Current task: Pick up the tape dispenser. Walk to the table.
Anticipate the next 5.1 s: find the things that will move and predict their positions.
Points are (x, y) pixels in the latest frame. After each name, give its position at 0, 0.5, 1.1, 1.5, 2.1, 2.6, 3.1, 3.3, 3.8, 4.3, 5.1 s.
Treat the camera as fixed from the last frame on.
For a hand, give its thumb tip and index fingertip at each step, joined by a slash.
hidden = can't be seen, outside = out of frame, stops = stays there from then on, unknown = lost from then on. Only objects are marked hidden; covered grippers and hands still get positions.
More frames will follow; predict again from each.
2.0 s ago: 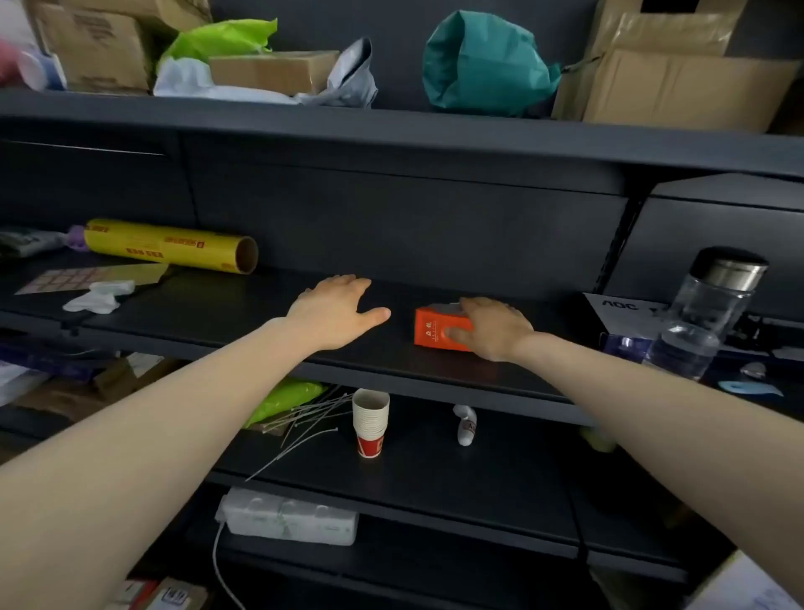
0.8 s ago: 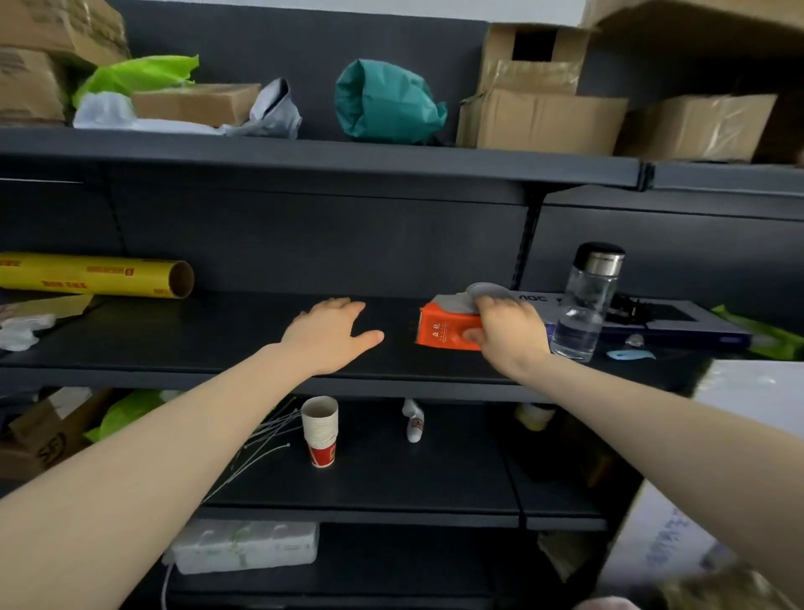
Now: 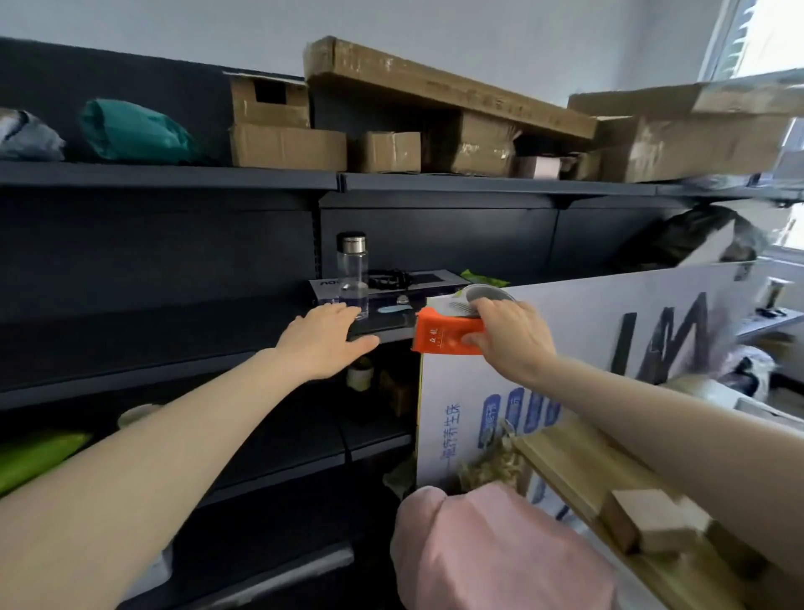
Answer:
orange tape dispenser: (457, 327) (589, 360) outside outside hidden hidden hidden hidden hidden hidden outside
left hand: (378, 335)/(359, 304) (504, 347)/(485, 313) (668, 444)/(659, 402) outside unknown
right hand: (456, 330)/(468, 313) (587, 365)/(608, 346) outside outside unknown

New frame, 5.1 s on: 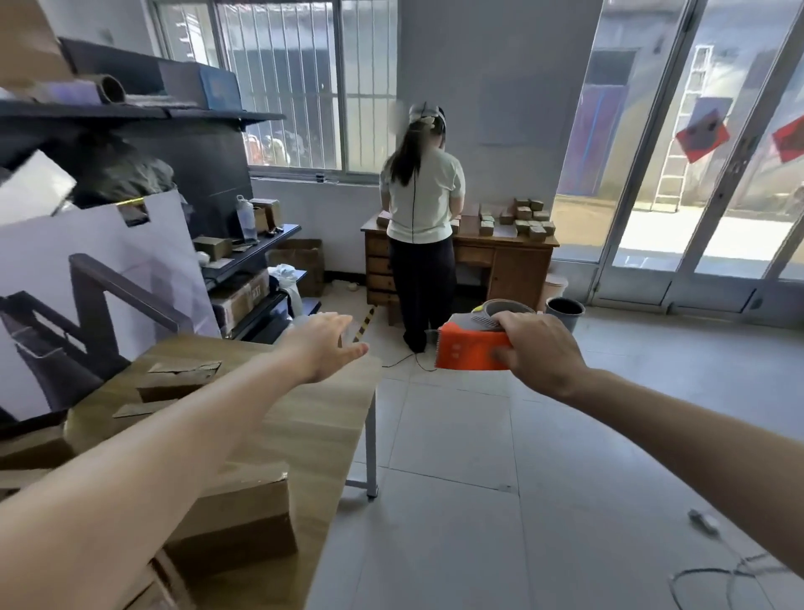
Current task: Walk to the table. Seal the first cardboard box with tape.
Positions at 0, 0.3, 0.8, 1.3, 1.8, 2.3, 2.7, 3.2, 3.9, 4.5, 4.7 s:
orange tape dispenser: (481, 343) (442, 311) (425, 276) (398, 271) (342, 257) (268, 263) (215, 278) (202, 310) (199, 363) (233, 358) (247, 348)
long cardboard box with white label: (151, 591) (151, 591) (151, 591) (151, 591) (151, 591) (151, 591) (151, 591) (151, 591) (232, 560) (200, 473) (234, 432)
left hand: (367, 342)/(348, 314) (343, 307)/(325, 284) (362, 280)/(341, 265) (350, 280)/(325, 271) (295, 272)/(270, 267) (230, 283)/(194, 282) (192, 306)/(139, 317) (201, 360)/(151, 383) (202, 468)/(161, 511) (234, 425)/(210, 408) (272, 411)/(258, 386)
right hand: (491, 346)/(496, 329) (453, 308)/(451, 293) (435, 271)/(430, 262) (402, 271)/(404, 266) (344, 256)/(345, 251) (271, 261)/(269, 255) (216, 272)/(210, 268) (206, 304)/(192, 301) (207, 357)/(200, 353) (244, 354)/(236, 349) (257, 345)/(249, 339)

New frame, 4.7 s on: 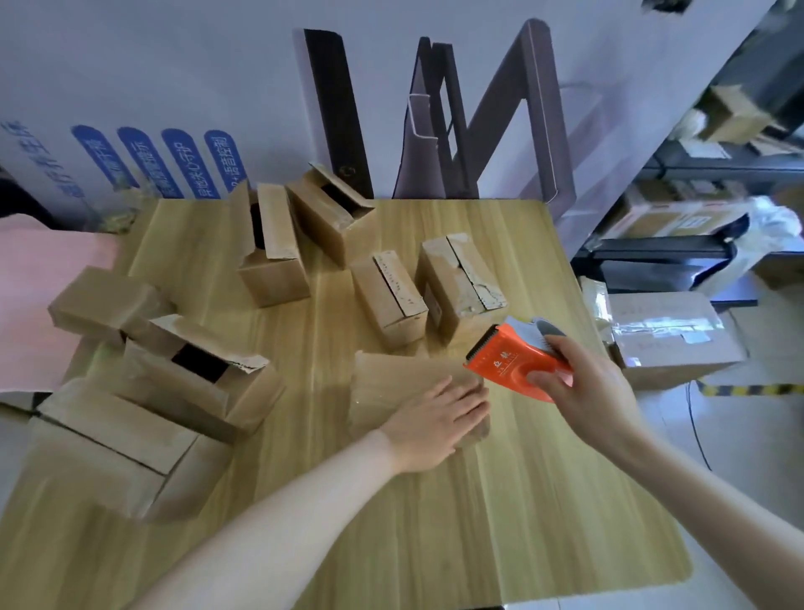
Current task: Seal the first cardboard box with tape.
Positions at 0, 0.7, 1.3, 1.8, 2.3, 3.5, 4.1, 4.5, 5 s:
orange tape dispenser: (519, 360) (518, 366) (482, 356) (508, 365) (491, 382) (483, 386) (488, 384) (562, 407) (555, 410)
long cardboard box with white label: (415, 400) (439, 413) (439, 413) (439, 413) (439, 413) (437, 409) (452, 410) (453, 402) (458, 403)
left hand: (458, 442)/(485, 397) (481, 331)/(479, 322) (413, 311)/(417, 318) (322, 331)/(325, 328) (338, 361)/(338, 370) (388, 373)/(366, 358) (428, 351)/(424, 366) (425, 355)/(419, 368) (435, 357)/(423, 372)
right hand: (533, 375)/(542, 349) (530, 380)/(535, 351) (486, 347)/(501, 361) (505, 348)/(530, 363) (469, 366)/(508, 370) (469, 368)/(502, 371) (476, 367)/(509, 374) (555, 396)/(581, 404) (544, 398)/(570, 403)

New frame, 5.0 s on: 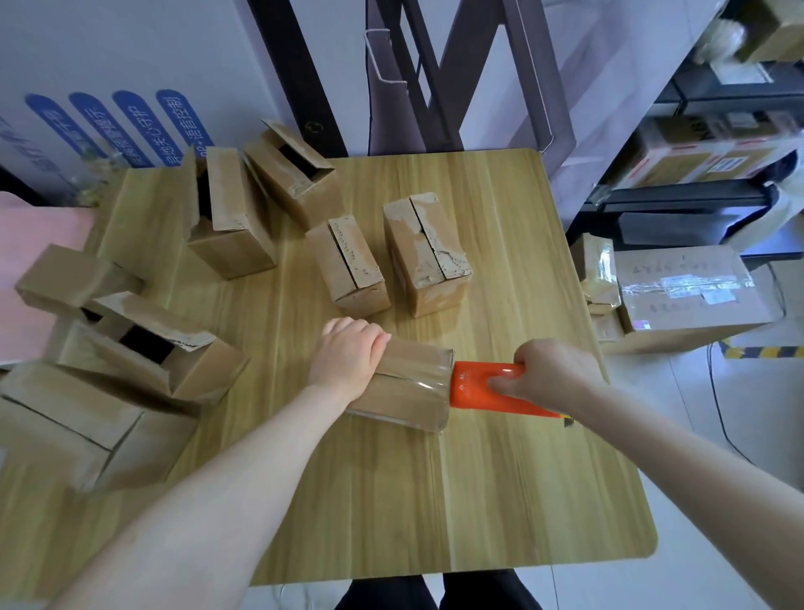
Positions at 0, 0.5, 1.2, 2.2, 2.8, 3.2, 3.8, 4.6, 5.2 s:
orange tape dispenser: (505, 389) (478, 382) (438, 356) (464, 373) (480, 406) (464, 399) (451, 373) (447, 364) (446, 326)
long cardboard box with white label: (396, 382) (381, 387) (335, 443) (335, 443) (335, 443) (350, 427) (362, 442) (369, 443) (385, 396)
left hand: (384, 332)/(376, 346) (397, 365)/(376, 343) (364, 319)/(380, 317) (306, 308)/(310, 299) (351, 329)/(351, 334) (332, 338)/(321, 335) (357, 359)/(349, 346) (357, 361)/(349, 353) (325, 374)/(323, 404)
right hand: (493, 375)/(524, 381) (476, 371)/(500, 386) (449, 357)/(469, 364) (472, 364)/(496, 383) (478, 392)/(506, 407) (460, 384)/(490, 398) (446, 356)/(468, 372) (447, 347)/(459, 358) (451, 313)/(479, 345)

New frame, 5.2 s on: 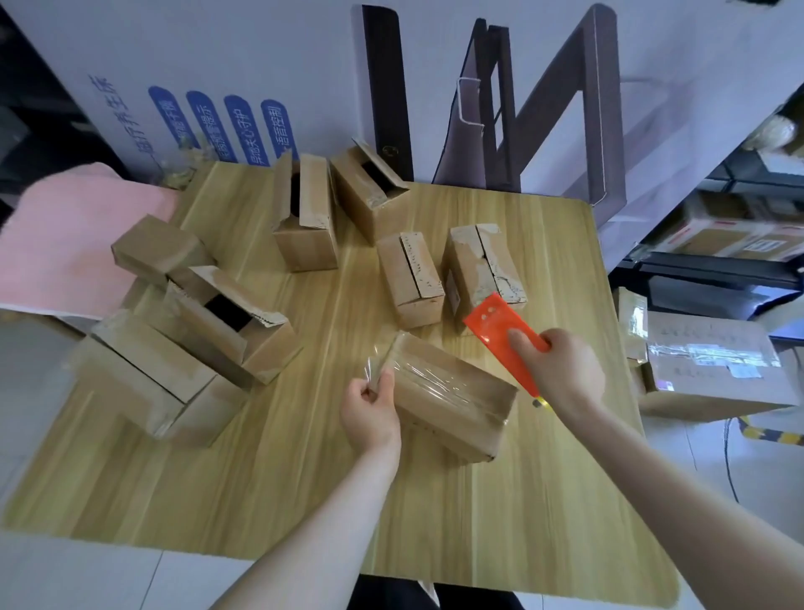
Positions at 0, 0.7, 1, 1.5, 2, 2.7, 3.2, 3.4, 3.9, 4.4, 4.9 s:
orange tape dispenser: (509, 342) (485, 346) (484, 343) (478, 341) (486, 349) (475, 370) (488, 348) (555, 376) (551, 379) (518, 376) (526, 374)
long cardboard box with white label: (446, 396) (449, 405) (448, 399) (449, 404) (411, 412) (411, 412) (411, 412) (411, 412) (411, 412) (411, 412) (420, 413)
left hand: (385, 369)/(379, 397) (430, 356)/(423, 323) (429, 357)/(417, 327) (422, 373)/(403, 359) (389, 358)/(388, 358) (418, 309)/(419, 318) (405, 306)/(412, 297) (356, 295)/(357, 292) (397, 320)/(400, 308) (394, 335)/(401, 324) (430, 344)/(397, 323)
right hand: (517, 331)/(537, 365) (497, 329)/(494, 363) (497, 328)/(495, 360) (491, 325)/(492, 360) (497, 344)/(506, 362) (484, 364)/(498, 377) (495, 337)/(509, 352) (560, 365)/(577, 385) (549, 364)/(573, 378) (516, 361)/(542, 376) (525, 362)/(551, 372)

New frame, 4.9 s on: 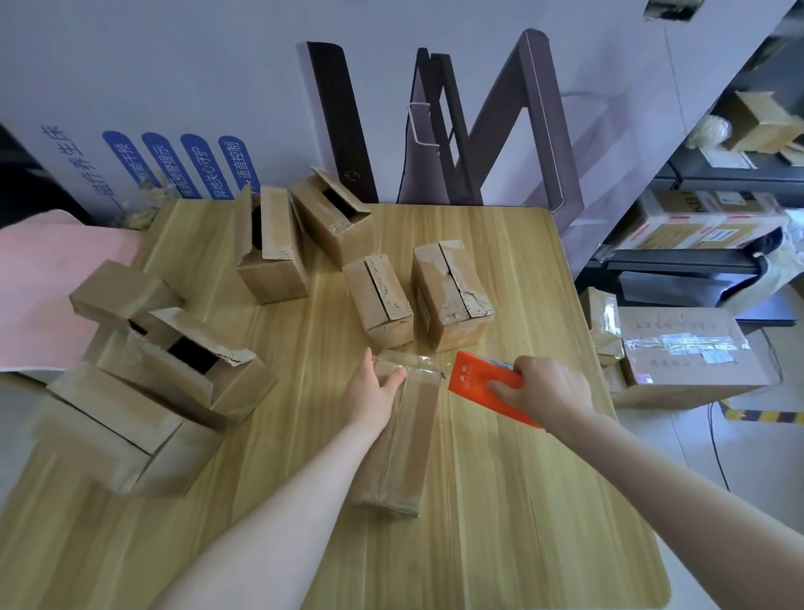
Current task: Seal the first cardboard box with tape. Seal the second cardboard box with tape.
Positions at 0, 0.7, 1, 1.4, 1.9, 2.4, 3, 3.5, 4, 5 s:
orange tape dispenser: (496, 387) (478, 396) (474, 356) (465, 378) (465, 378) (462, 378) (558, 363) (627, 283) (612, 238) (543, 313)
long cardboard box with white label: (397, 436) (399, 440) (438, 429) (443, 440) (445, 440) (445, 439) (484, 424) (542, 313) (538, 184) (522, 195)
small cardboard box with torn top: (452, 294) (452, 294) (452, 294) (452, 294) (452, 294) (452, 294) (452, 294) (452, 294) (452, 294) (434, 386)
left hand: (401, 366)/(368, 348) (398, 375)/(382, 369) (391, 388)/(365, 418) (373, 384)/(368, 382) (372, 363)/(377, 372) (411, 387)/(404, 373) (481, 467)/(487, 418) (543, 367)/(555, 325) (526, 239)/(518, 207) (451, 416)/(482, 370)
right hand: (494, 376)/(520, 384) (475, 381)/(499, 392) (479, 343)/(499, 376) (473, 357)/(487, 395) (474, 357)/(483, 392) (472, 355)/(479, 389) (575, 349)/(565, 382) (648, 274)/(643, 310) (622, 228)/(615, 253) (556, 298)/(549, 321)

